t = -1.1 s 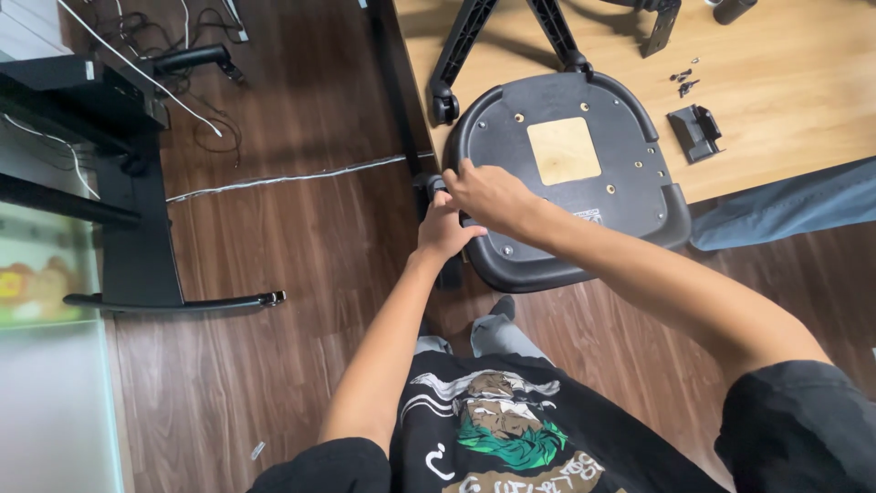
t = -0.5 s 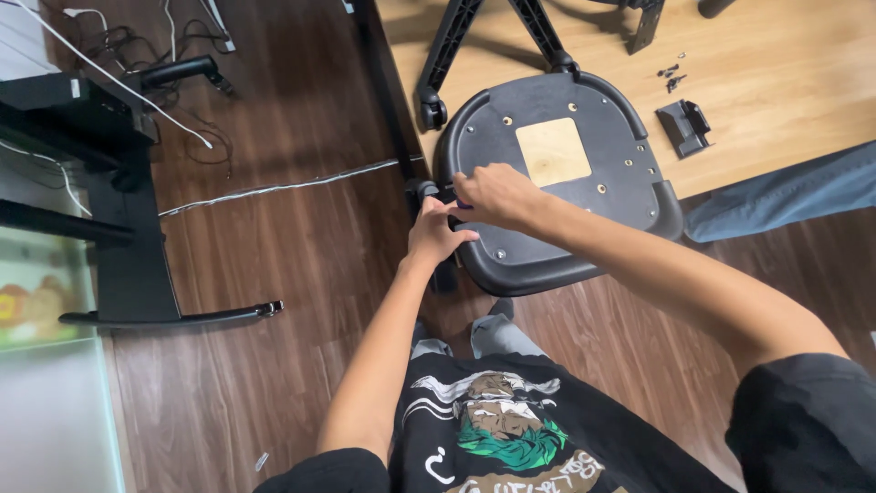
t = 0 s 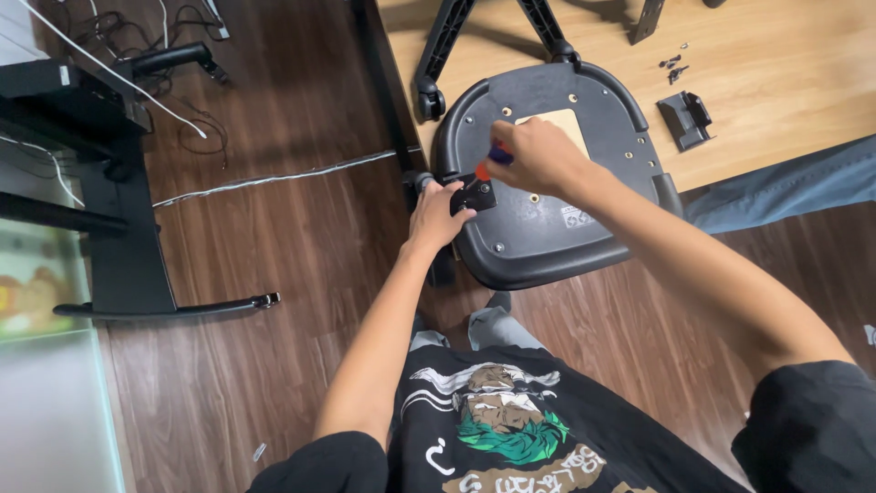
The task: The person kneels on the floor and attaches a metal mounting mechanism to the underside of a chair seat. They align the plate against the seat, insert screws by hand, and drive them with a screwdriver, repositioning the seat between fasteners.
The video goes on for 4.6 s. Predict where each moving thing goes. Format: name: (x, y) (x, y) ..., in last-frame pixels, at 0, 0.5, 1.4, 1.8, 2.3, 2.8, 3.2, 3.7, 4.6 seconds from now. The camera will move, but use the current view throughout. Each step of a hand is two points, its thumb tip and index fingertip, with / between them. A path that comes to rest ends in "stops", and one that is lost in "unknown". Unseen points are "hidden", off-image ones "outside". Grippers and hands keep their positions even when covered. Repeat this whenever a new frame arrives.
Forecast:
left hand: (473, 214)/(460, 181) (481, 205)/(474, 171) stops
right hand: (487, 166)/(503, 148) (493, 177)/(511, 159) (484, 172)/(504, 157) (471, 171)/(481, 136) (483, 170)/(476, 140) (481, 169)/(484, 145) (507, 172)/(487, 136) (497, 176)/(483, 143) (496, 173)/(476, 146)

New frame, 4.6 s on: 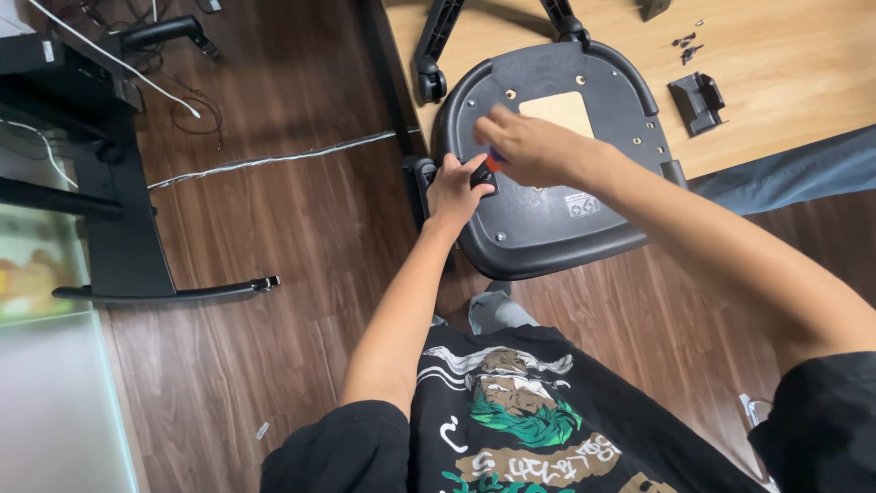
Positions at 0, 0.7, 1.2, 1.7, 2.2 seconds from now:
right hand: (505, 163)/(484, 134) (481, 149)/(487, 124) (480, 158)/(489, 138) (475, 166)/(489, 143) (484, 150)/(510, 142)

